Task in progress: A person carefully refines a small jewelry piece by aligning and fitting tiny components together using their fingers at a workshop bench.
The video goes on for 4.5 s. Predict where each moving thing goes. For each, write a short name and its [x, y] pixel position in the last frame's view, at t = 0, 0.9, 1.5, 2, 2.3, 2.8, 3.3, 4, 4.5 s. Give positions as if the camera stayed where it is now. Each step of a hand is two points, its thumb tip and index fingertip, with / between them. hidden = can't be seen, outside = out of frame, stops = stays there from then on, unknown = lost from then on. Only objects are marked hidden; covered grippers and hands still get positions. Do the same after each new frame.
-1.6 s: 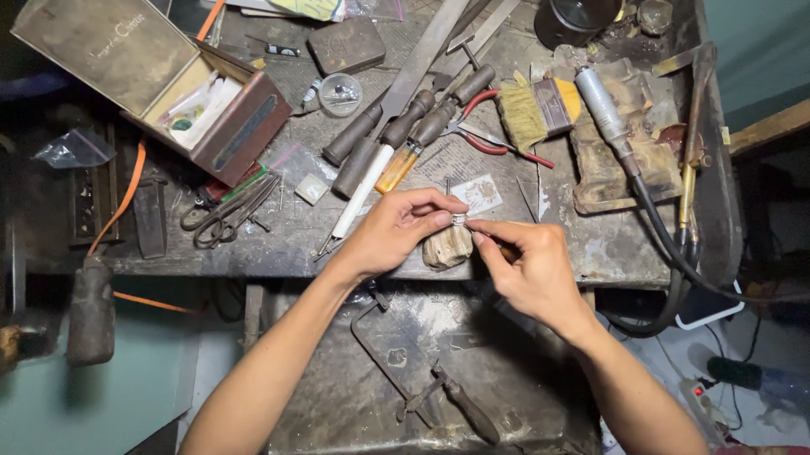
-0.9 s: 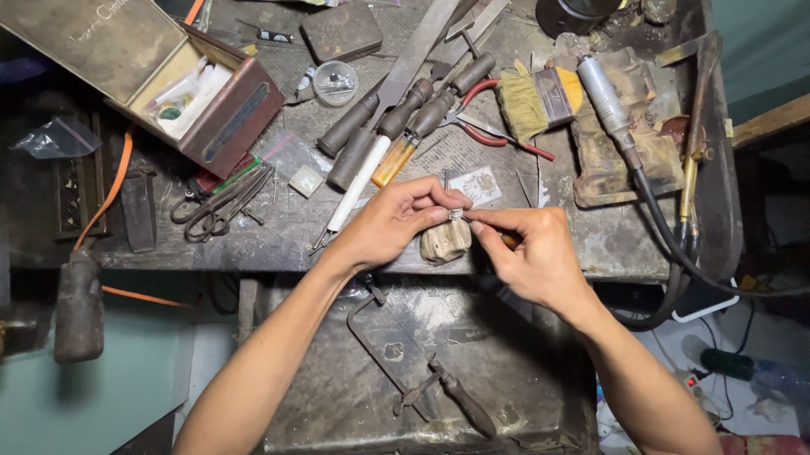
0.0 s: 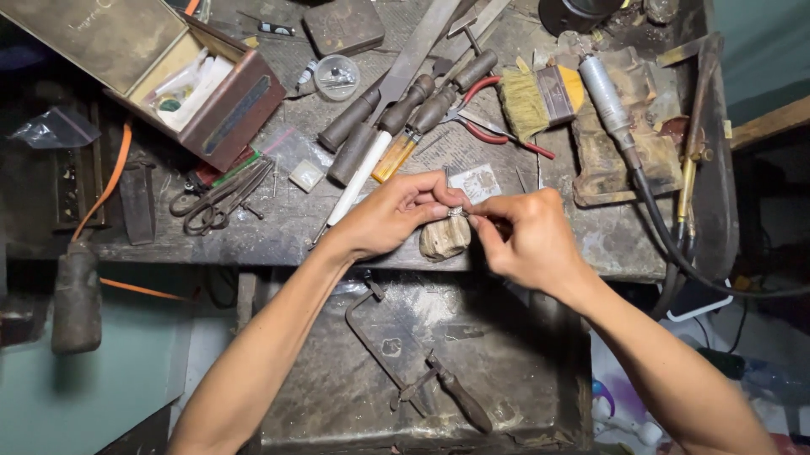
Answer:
right hand: [478, 220]/[467, 217] [481, 230]/[475, 231] [477, 223]/[475, 225] [483, 231]/[488, 236] [481, 227]/[477, 230] [476, 216]/[478, 219] [478, 220]/[474, 223] [473, 213]/[481, 219] [486, 223]/[496, 234]

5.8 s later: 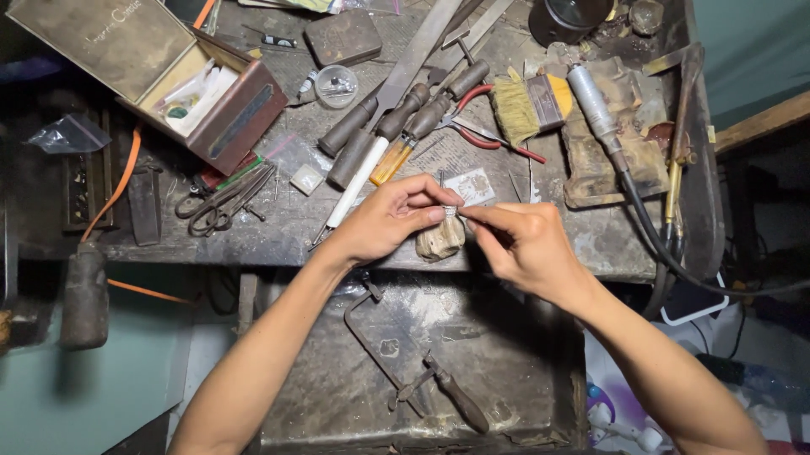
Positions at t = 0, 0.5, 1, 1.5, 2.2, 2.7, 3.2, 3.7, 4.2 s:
small wooden-handled graver: [489, 229] [484, 221] [486, 218] [484, 213] [480, 213] [485, 208] [477, 216] stops
right hand: [476, 222]/[463, 218] [468, 219]/[456, 213] [470, 219]/[457, 211] [471, 214]/[464, 213] [468, 217]/[466, 216] [471, 213]/[469, 213] [472, 220]/[471, 223] [475, 229]/[482, 239] [471, 218]/[471, 222]

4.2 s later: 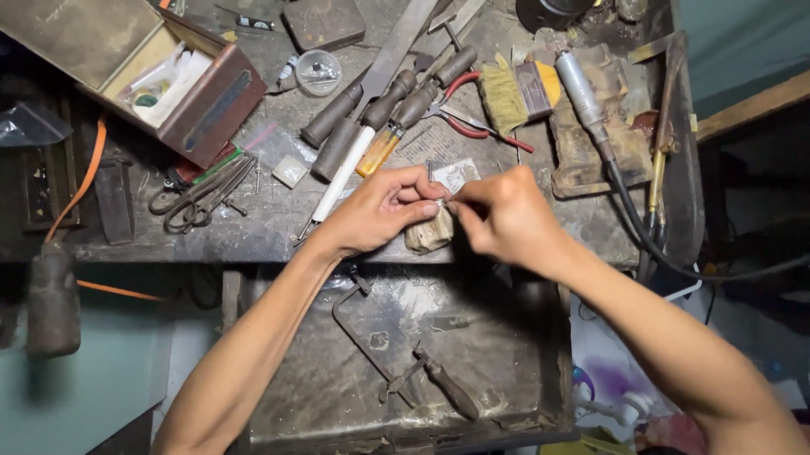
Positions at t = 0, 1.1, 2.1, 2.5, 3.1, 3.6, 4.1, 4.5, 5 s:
small wooden-handled graver: [470, 206] [469, 206] [482, 222] [480, 217] [481, 213] [481, 213] [471, 211] stops
left hand: [437, 209]/[436, 199] [436, 207]/[437, 199] [429, 194]/[449, 188] [432, 201]/[447, 189] [433, 203]/[445, 194] stops

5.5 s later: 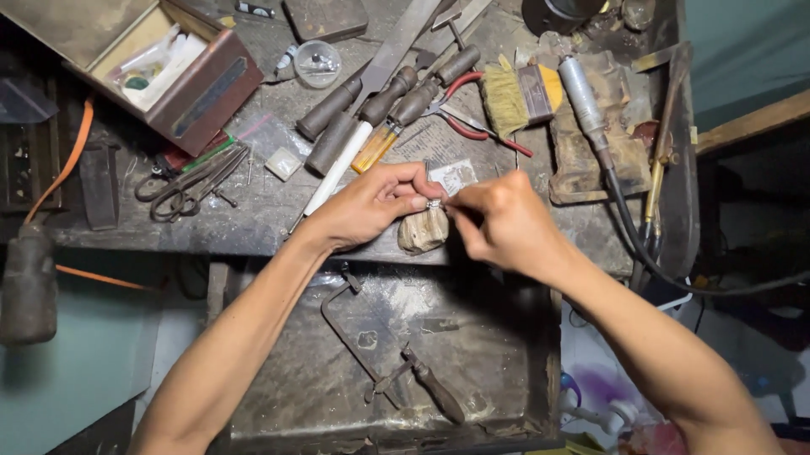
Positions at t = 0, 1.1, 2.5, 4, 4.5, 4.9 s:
left hand: [428, 203]/[436, 198] [428, 201]/[435, 196] [428, 200]/[434, 197] [427, 204]/[436, 194] [428, 197]/[439, 178] [430, 186]/[447, 173]
right hand: [458, 219]/[454, 219] [455, 210]/[452, 211] [460, 214]/[453, 215] [459, 199]/[451, 189] [450, 203]/[443, 197] [450, 199]/[446, 198]

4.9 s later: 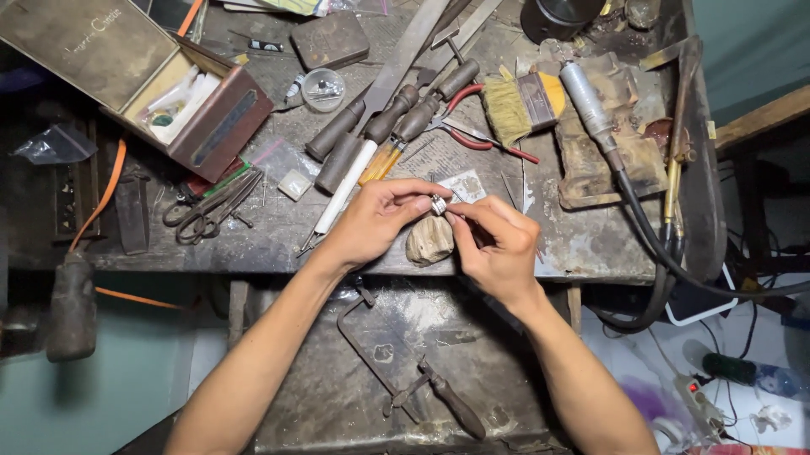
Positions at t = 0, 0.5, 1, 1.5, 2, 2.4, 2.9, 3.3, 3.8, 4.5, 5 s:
left hand: [432, 199]/[448, 184] [428, 197]/[442, 183] [437, 217]/[443, 187] [438, 219]/[443, 189] [438, 223]/[433, 193] [444, 230]/[430, 213] [433, 219]/[440, 205] [432, 216]/[437, 212] stops
right hand: [452, 210]/[448, 209] [453, 210]/[445, 209] [451, 208]/[444, 209] [451, 208]/[444, 209] [452, 209]/[442, 202] [451, 230]/[452, 203] [462, 224]/[449, 210] stops

